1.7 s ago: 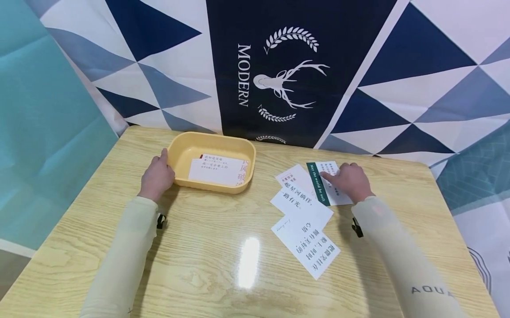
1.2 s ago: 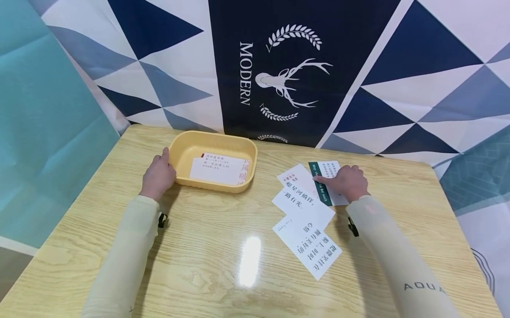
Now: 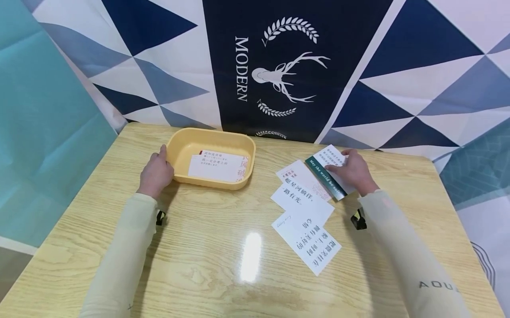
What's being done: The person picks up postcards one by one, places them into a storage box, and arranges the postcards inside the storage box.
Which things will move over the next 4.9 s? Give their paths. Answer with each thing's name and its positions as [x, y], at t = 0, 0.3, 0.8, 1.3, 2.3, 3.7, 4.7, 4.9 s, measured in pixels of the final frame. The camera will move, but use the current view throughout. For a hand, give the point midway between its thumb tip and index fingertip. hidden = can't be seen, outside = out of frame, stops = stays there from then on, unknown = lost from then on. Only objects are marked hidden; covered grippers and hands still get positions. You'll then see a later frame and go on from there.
white postcard with dark green stripe: [333, 172] [331, 173] [329, 174] [322, 171] [303, 166] [269, 158] [230, 151] [225, 150]
right hand: [343, 160] [339, 157] [334, 159] [330, 154] [308, 151] [270, 145] [228, 139] [223, 138]

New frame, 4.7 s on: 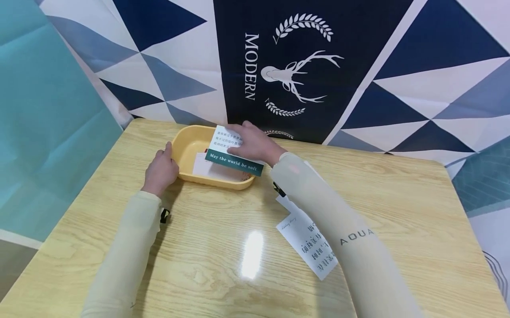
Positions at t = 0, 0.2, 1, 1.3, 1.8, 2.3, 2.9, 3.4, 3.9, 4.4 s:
white postcard with dark green stripe: [236, 151] [231, 150] [225, 159] [224, 163] stops
right hand: [234, 138] [230, 137] [222, 147] [222, 151] [222, 156] [225, 155] [226, 159] [231, 159] [260, 150] [303, 172]

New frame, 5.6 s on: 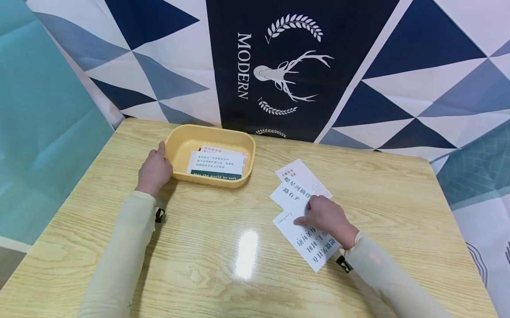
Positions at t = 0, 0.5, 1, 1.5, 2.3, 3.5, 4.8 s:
white postcard with four lines of large black characters: [307, 236] [315, 230] [314, 213] [304, 195] [272, 165] [226, 149] [218, 160]
right hand: [310, 218] [315, 207] [314, 190] [306, 171] [271, 144] [225, 128] [216, 145]

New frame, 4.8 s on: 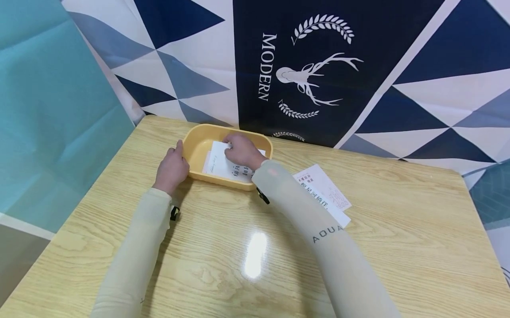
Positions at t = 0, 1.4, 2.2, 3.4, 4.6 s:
right hand: [233, 146] [238, 152] [245, 158] [291, 141] [329, 197]

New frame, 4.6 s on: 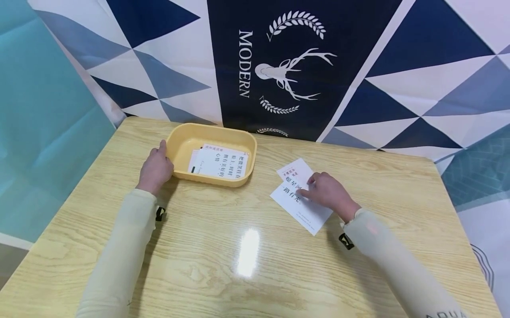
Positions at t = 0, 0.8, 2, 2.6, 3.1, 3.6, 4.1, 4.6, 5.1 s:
white postcard with two lines of large black characters: [302, 203] [303, 202] [307, 189] [301, 177] [291, 166] [280, 159] [271, 155] [257, 150] [248, 147]
right hand: [313, 189] [313, 195] [320, 171] [314, 158] [304, 147] [292, 141] [282, 137] [268, 131] [258, 128]

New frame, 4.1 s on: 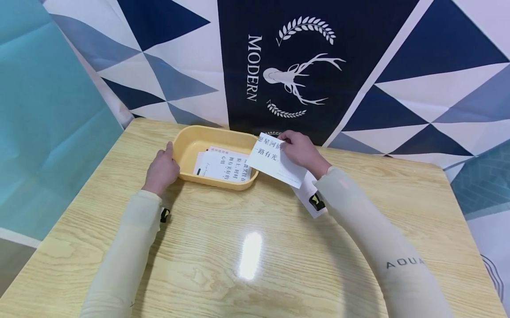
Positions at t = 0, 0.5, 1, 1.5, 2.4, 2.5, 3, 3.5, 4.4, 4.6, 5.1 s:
white postcard with two lines of large black characters: [278, 161] [264, 155] [255, 152] [242, 147] [229, 150] [229, 151] [229, 157] [226, 161] [225, 164] [225, 165] [222, 167]
right hand: [289, 141] [274, 135] [264, 132] [252, 127] [238, 130] unknown

